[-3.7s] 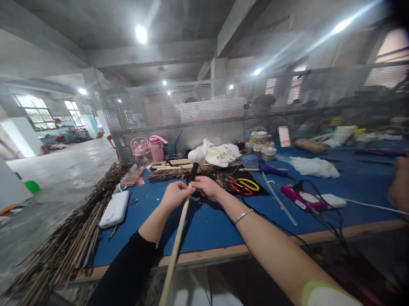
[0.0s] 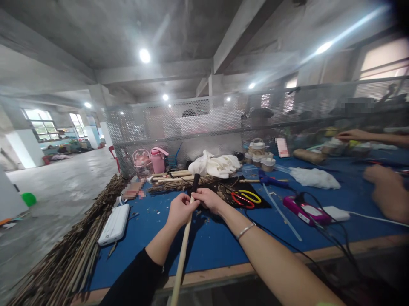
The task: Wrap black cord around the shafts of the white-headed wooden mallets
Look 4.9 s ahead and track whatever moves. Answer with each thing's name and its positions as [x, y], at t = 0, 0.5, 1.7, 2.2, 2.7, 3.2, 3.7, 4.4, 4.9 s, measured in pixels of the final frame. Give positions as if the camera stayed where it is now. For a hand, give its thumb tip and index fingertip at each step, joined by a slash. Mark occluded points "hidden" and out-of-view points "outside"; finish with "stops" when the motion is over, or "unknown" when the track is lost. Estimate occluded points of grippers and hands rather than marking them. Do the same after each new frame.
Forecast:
white-headed wooden mallet: [188, 223] [188, 219] [188, 222] [190, 221] [189, 223] [193, 221] [192, 221] [193, 222] [196, 220]

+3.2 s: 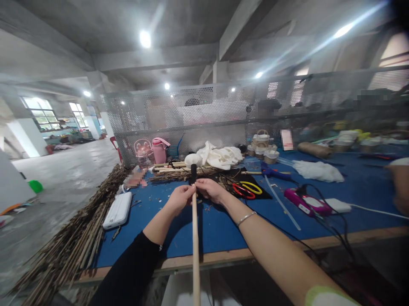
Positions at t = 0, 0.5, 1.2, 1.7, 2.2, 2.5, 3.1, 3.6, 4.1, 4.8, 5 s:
white-headed wooden mallet: [194, 209] [193, 209] [194, 210] [197, 208] [193, 210] [191, 210] [189, 212] [192, 211] [185, 210] stops
left hand: [198, 186]/[196, 194] [200, 190]/[193, 196] [201, 192]/[193, 197] [200, 190]/[196, 196] [201, 193]/[193, 196] [199, 190]/[193, 196] [201, 192]/[193, 197] [200, 191]/[196, 196] [197, 186]/[195, 191] [189, 184]/[190, 187] [190, 183]/[189, 186]

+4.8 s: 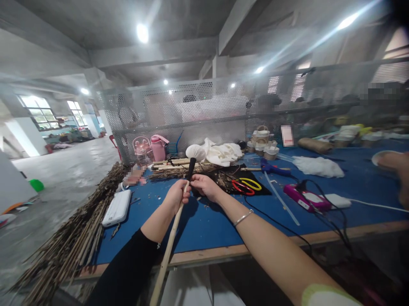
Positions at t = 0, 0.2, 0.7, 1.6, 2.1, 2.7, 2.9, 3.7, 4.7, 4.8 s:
white-headed wooden mallet: [181, 207] [181, 207] [179, 209] [179, 212] [178, 208] [179, 209] [181, 206] [185, 205] [193, 206] [193, 206]
right hand: [190, 183]/[190, 183] [191, 186]/[191, 182] [190, 190]/[192, 188] [194, 172]/[194, 178] [188, 179]/[194, 186] [188, 173]/[190, 181] [188, 175]/[192, 179] [191, 177]/[194, 179] stops

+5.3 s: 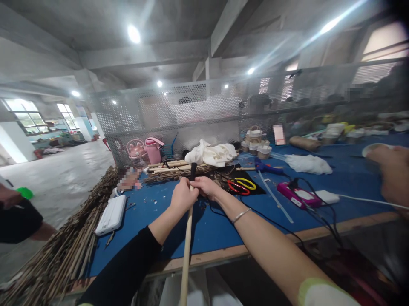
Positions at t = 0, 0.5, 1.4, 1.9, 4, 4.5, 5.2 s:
white-headed wooden mallet: [190, 210] [188, 209] [185, 206] [183, 206] [161, 203] [161, 204] [169, 209]
black cord: [268, 219] [267, 218] [267, 218] [266, 218] hidden hidden [237, 211]
left hand: [194, 188]/[191, 187] [193, 184]/[190, 184] [192, 183]/[191, 183] [189, 181]/[190, 186] [167, 172]/[167, 177] [168, 173]/[168, 178] [182, 178]/[182, 183]

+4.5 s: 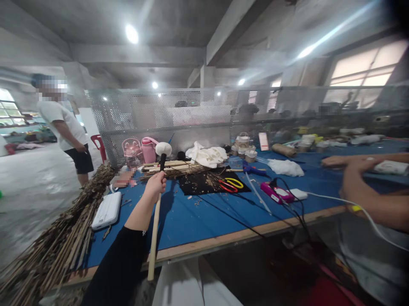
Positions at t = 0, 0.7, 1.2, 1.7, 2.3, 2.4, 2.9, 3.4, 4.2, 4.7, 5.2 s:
white-headed wooden mallet: [158, 199] [166, 203] [166, 204] [168, 204] [175, 201] [175, 205] [174, 209] [177, 203] [176, 200] [179, 199] [179, 201]
black cord: hidden [227, 205] [210, 227] [206, 221] [202, 213] [202, 214] [203, 217] [203, 214] stops
left hand: [166, 171]/[165, 175] [179, 175]/[178, 180] [178, 175]/[177, 181] [182, 177]/[180, 183] [187, 175]/[186, 180] [188, 176]/[186, 182] [187, 182]/[187, 189] [183, 177]/[184, 184] [186, 176]/[183, 180] [187, 178]/[181, 177] [185, 177]/[185, 181]

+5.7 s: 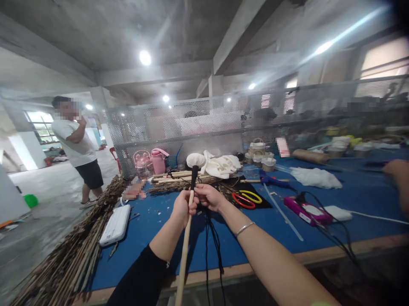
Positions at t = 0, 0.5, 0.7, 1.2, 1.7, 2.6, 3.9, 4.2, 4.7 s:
left hand: [192, 189]/[196, 194] [194, 190]/[195, 194] [197, 195]/[191, 194] [196, 194]/[191, 193] [196, 195]/[192, 195] [195, 192]/[193, 198] [198, 194]/[194, 199] [197, 198]/[193, 199] [198, 190]/[197, 199]

